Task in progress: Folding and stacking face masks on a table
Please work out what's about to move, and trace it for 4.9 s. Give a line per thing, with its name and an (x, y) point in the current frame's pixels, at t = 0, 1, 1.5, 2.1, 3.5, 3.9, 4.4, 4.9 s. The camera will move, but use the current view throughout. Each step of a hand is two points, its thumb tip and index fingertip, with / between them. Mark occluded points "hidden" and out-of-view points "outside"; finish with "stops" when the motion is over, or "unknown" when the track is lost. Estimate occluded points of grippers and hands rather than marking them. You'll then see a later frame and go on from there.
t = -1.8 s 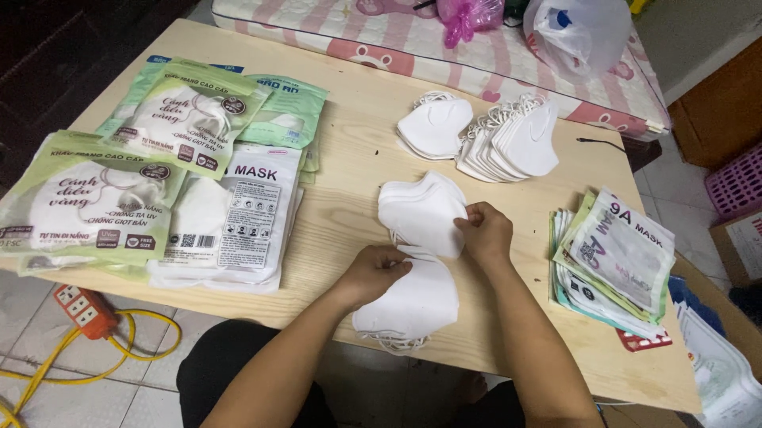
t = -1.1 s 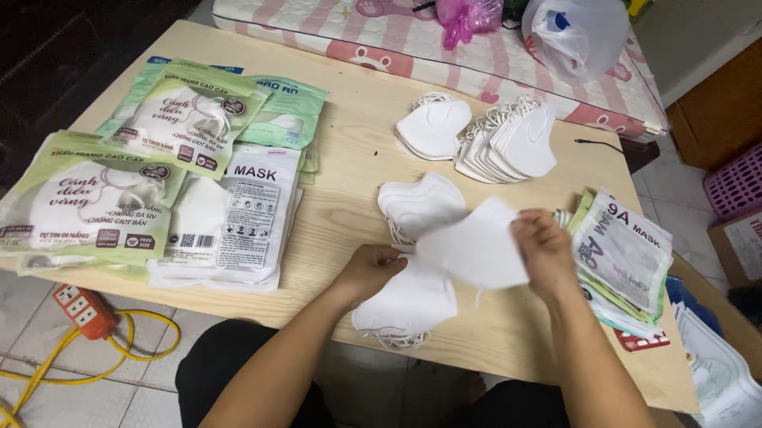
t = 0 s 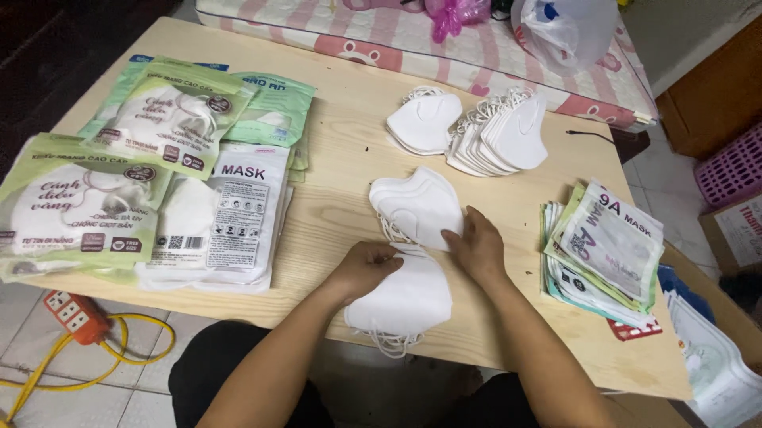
white face mask: (421, 209) (412, 290) (410, 292) hidden hidden hidden hidden hidden
white face mask: hidden (425, 207) (425, 207) (420, 205) (410, 298) hidden hidden hidden
white face mask: hidden hidden hidden hidden (436, 213) (432, 218) (458, 257) (420, 295)
right hand: (447, 232)/(469, 209) (438, 265)/(439, 260) (433, 266)/(436, 265) (447, 217)/(460, 203) (439, 267)/(439, 263) (452, 239)/(476, 212) (485, 230)/(488, 222) (425, 269)/(428, 260)

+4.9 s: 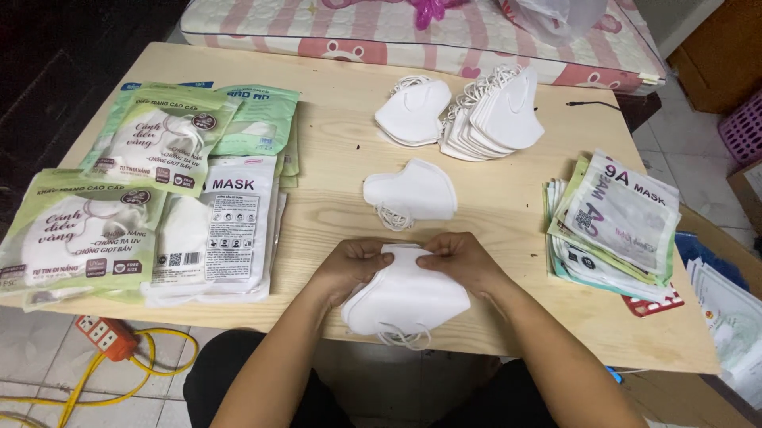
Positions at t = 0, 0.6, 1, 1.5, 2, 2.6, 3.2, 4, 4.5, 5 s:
stack of white face masks: (402, 297) (401, 297) (399, 298) (401, 300) (387, 299) (398, 285) (386, 281) (398, 287) (401, 293) (398, 287)
white face mask: (412, 190) (410, 190) (410, 193) (459, 200) (409, 280) (404, 274) (405, 260) (399, 279) hidden hidden
white face mask: hidden hidden hidden hidden (414, 195) (414, 195) (414, 195) (414, 195) (411, 193) (436, 184)
left hand: (399, 258)/(400, 250) (398, 258)/(399, 251) (395, 261)/(395, 253) (392, 264)/(393, 252) (392, 257)/(387, 248) (385, 246)/(389, 240) (385, 240)/(390, 236) (391, 257)/(393, 253) (388, 264)/(390, 257) (385, 261)/(398, 250)
right hand: (417, 263)/(420, 254) (435, 198)/(447, 186) (436, 203)/(449, 188) (488, 206)/(517, 180) (437, 269)/(442, 248) (433, 263)/(433, 249) (455, 234)/(449, 233) (426, 252)/(426, 251) (434, 203)/(450, 190) (467, 193)/(472, 186)

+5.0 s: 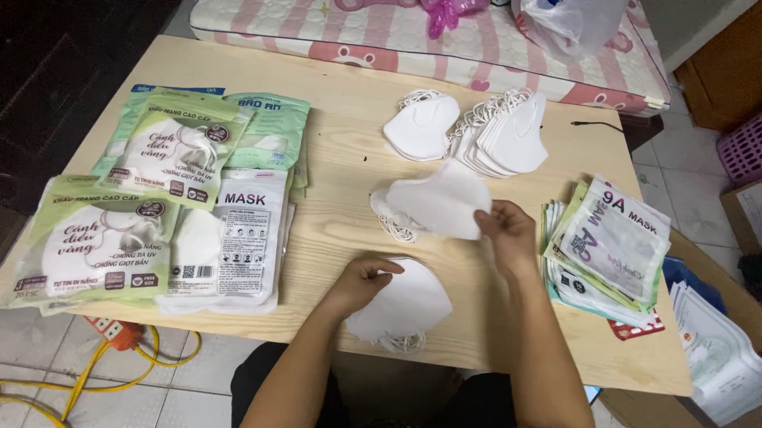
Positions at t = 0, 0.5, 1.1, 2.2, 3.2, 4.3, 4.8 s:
stack of white face masks: (402, 303) (393, 304) (397, 308) (400, 307) (401, 306) (377, 265) (378, 263)
white face mask: (443, 201) (413, 285) (409, 301) (404, 301) (404, 302) hidden hidden
left hand: (391, 277)/(404, 267) (374, 235)/(397, 259) (372, 242)/(391, 266) (398, 265)/(401, 272) (393, 278)/(403, 270) (348, 239)/(351, 236) (344, 236)/(349, 231)
right hand: (473, 214)/(479, 207) (452, 280)/(448, 269) (440, 288)/(439, 278) (438, 282)/(443, 275) (437, 280)/(442, 273) (421, 281)/(434, 250) (408, 291)/(424, 256)

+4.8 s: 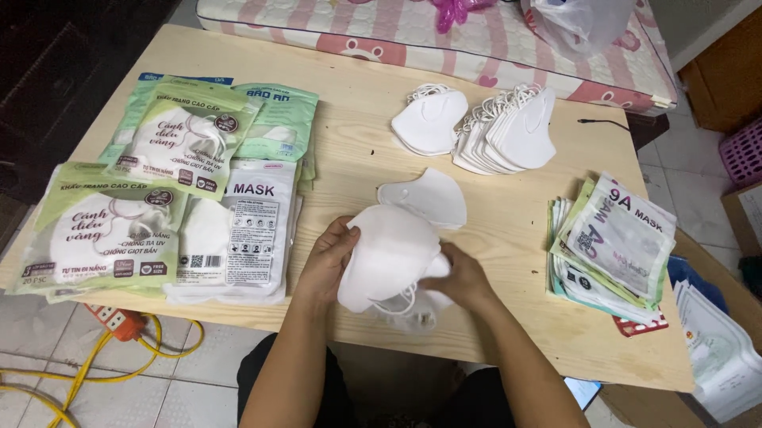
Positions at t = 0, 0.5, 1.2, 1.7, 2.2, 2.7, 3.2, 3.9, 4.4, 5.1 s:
stack of white face masks: (388, 254) (404, 282) (401, 278) (410, 281) (401, 277) (389, 261) (382, 257) (403, 284) (377, 246) (371, 242)
small pile of white face masks: (419, 297) (430, 223) (462, 226) stops
white face mask: hidden hidden (479, 218) (413, 282) (404, 277) hidden hidden hidden hidden hidden
white face mask: hidden hidden hidden hidden hidden (438, 230) (477, 216) (406, 285) hidden hidden
white face mask: hidden hidden hidden hidden hidden hidden hidden hidden (442, 232) (483, 232)
left hand: (355, 227)/(360, 222) (386, 250)/(394, 245) (391, 257)/(396, 253) (401, 256)/(405, 247) (393, 256)/(397, 247) (370, 235)/(374, 228) (361, 236)/(366, 229) (394, 258)/(399, 250) (346, 225)/(352, 216) (341, 222)/(344, 213)
right hand: (416, 283)/(432, 249) (431, 238)/(455, 214) (507, 220)/(519, 216) (436, 266)/(443, 263) (438, 255)/(444, 252) (445, 243)/(464, 223) (516, 225)/(515, 221) (433, 266)/(430, 264) (440, 241)/(460, 218) (519, 236)/(524, 225)

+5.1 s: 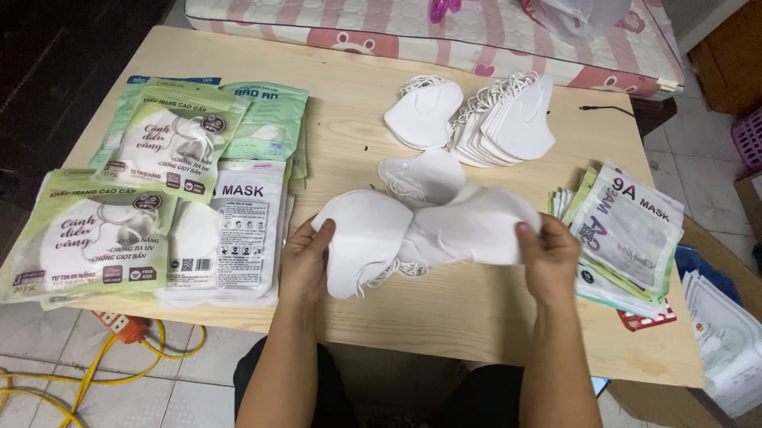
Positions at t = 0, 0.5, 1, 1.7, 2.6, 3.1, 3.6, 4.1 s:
stack of white face masks: (363, 239) (395, 276) (398, 273) (401, 280) (402, 285) (392, 270) (353, 241) (371, 247)
white face mask: (479, 226) (420, 283) (479, 319) (409, 282) (404, 288) hidden hidden hidden
left hand: (331, 219)/(335, 210) (386, 252)/(392, 243) (381, 250)/(387, 243) (392, 258)/(399, 252) (396, 260)/(404, 252) (374, 249)/(367, 219) (338, 230)/(340, 210) (351, 233)/(351, 215)
right hand: (516, 228)/(521, 217) (448, 257)/(450, 259) (471, 267)/(467, 260) (441, 253)/(438, 251) (426, 267)/(433, 251) (436, 244)/(443, 225) (432, 242)/(455, 214) (464, 225)/(463, 214)

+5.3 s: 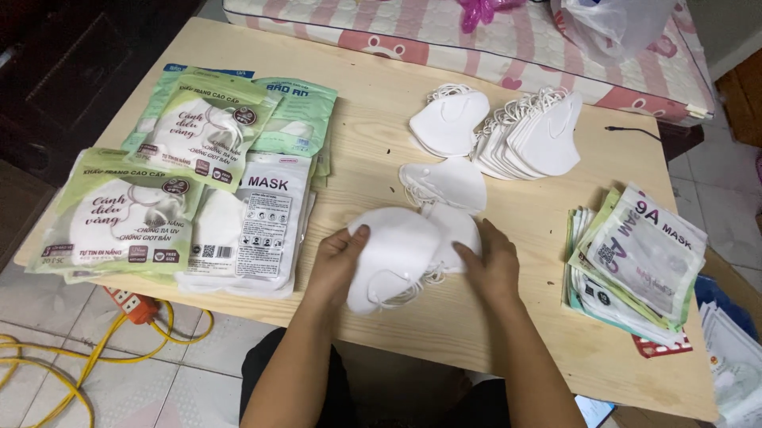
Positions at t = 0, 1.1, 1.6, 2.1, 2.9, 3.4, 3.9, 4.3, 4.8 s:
stack of white face masks: (391, 256) (407, 282) (409, 284) (402, 281) (385, 255) (387, 261) (391, 267) (410, 286) (404, 282)
white face mask: (452, 232) (428, 275) (413, 285) (467, 292) hidden hidden hidden hidden hidden
white face mask: hidden hidden hidden hidden (448, 235) (447, 237) (490, 221) (417, 291) (403, 285)
left hand: (368, 224)/(378, 231) (391, 238)/(404, 250) (399, 249)/(406, 265) (397, 244)/(406, 261) (363, 229)/(368, 218) (365, 235)/(370, 222) (384, 247)/(387, 238) (393, 248)/(400, 260) (392, 249)/(394, 255)
right hand: (454, 244)/(481, 223) (467, 261)/(470, 248) (448, 265)/(449, 256) (495, 258)/(495, 252) (461, 245)/(482, 231) (463, 247)/(472, 235) (538, 234)/(535, 226) (453, 267)/(448, 262) (459, 244)/(483, 223)

